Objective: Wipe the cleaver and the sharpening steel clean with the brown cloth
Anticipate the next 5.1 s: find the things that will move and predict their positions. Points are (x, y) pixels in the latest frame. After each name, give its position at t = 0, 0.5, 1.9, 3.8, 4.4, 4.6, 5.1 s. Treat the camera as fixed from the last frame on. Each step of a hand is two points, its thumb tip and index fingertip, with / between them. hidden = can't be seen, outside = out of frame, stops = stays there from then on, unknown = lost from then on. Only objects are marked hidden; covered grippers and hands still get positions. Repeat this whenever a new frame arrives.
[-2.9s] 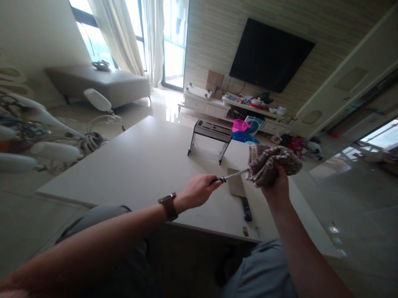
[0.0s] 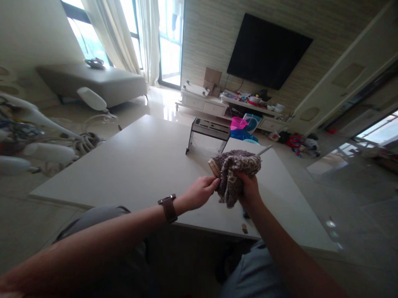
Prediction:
sharpening steel with black handle: (233, 171) (234, 176) (233, 175) (230, 173) (222, 173) (224, 172) (228, 173)
brown patterned cloth: (235, 173) (272, 163) (275, 161) (267, 161) (223, 176) (228, 175) (228, 174)
left hand: (222, 180)/(215, 192) (223, 181)/(215, 195) (224, 186)/(218, 194) (223, 181)/(210, 191) (215, 189)/(212, 191) stops
right hand: (234, 171)/(238, 166) (275, 158)/(267, 154) (279, 157)/(272, 152) (271, 157)/(263, 154) (224, 173)/(226, 169) (227, 172)/(231, 167) unknown

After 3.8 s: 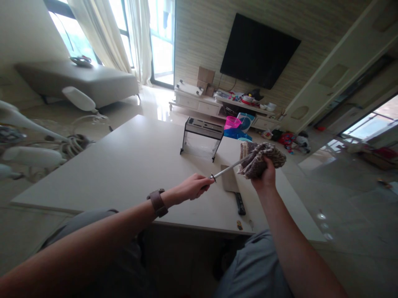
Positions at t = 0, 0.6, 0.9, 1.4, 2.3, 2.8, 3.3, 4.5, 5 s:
sharpening steel with black handle: (224, 171) (216, 172) (219, 171) (223, 171) (221, 172) (226, 171) (221, 163) (220, 171) (222, 171)
brown patterned cloth: (260, 159) (218, 174) (222, 173) (223, 173) (223, 172) (254, 161) hidden (222, 173) (226, 172)
left hand: (217, 180)/(205, 190) (210, 188)/(207, 190) (211, 184)/(214, 184) (210, 185)/(204, 187) (216, 191)/(212, 192) (216, 182)/(214, 183) (213, 175)/(211, 183) (215, 180)/(209, 190) (215, 179)/(210, 189)
right hand: (264, 155)/(256, 152) (218, 172)/(220, 168) (222, 170)/(225, 166) unknown

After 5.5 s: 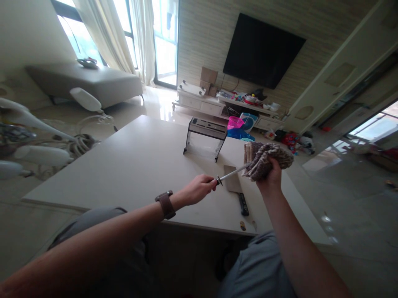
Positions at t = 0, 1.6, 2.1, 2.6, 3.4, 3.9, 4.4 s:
sharpening steel with black handle: (229, 175) (229, 176) (222, 168) (224, 171) (220, 177) (229, 173) (233, 175)
brown patterned cloth: (266, 160) hidden (227, 173) (226, 175) (223, 179) (236, 171) hidden
left hand: (218, 181)/(214, 192) (217, 180)/(212, 194) (212, 174)/(212, 188) (220, 184)/(213, 191) (215, 192)/(215, 195) (220, 191)/(220, 193) (227, 187)/(215, 194)

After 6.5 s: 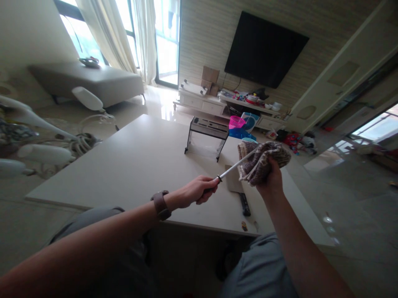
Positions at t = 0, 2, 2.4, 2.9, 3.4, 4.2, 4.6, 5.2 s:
brown patterned cloth: (262, 161) hidden (227, 175) (225, 176) (225, 178) (236, 172) (248, 168) (260, 163)

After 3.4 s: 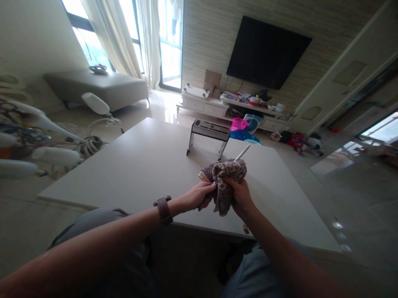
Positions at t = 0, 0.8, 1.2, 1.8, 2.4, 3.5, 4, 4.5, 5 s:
sharpening steel with black handle: (221, 176) (229, 174) (229, 177) (226, 173) (222, 174) (224, 176) (229, 178) (222, 167) (224, 173)
brown patterned cloth: (224, 180) (235, 174) (247, 170) (260, 165) (223, 179) (225, 181) (233, 176) (241, 170) (226, 178)
left hand: (219, 183)/(211, 196) (223, 184)/(216, 196) (221, 188)/(218, 190) (215, 178)/(213, 188) (218, 180)/(215, 190) (219, 181)/(218, 190) (221, 186)/(215, 195) (212, 176)/(211, 188) (218, 178)/(211, 194)
right hand: (223, 176)/(225, 172) (234, 170)/(238, 166) unknown

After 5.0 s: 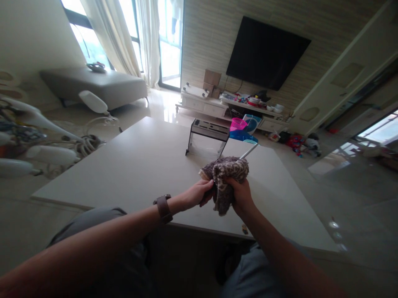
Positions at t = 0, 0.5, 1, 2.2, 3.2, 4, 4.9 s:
brown patterned cloth: (225, 179) (236, 172) (263, 163) (228, 176) hidden (253, 168) (253, 169)
left hand: (217, 179)/(211, 195) (220, 185)/(214, 192) (219, 185)/(214, 191) (220, 184)/(216, 191) (221, 190)/(213, 198) (217, 195)/(211, 199) (216, 196)/(210, 199)
right hand: (224, 177)/(229, 170) (235, 167)/(238, 165) (266, 158)/(261, 155) (229, 172)/(232, 169) unknown

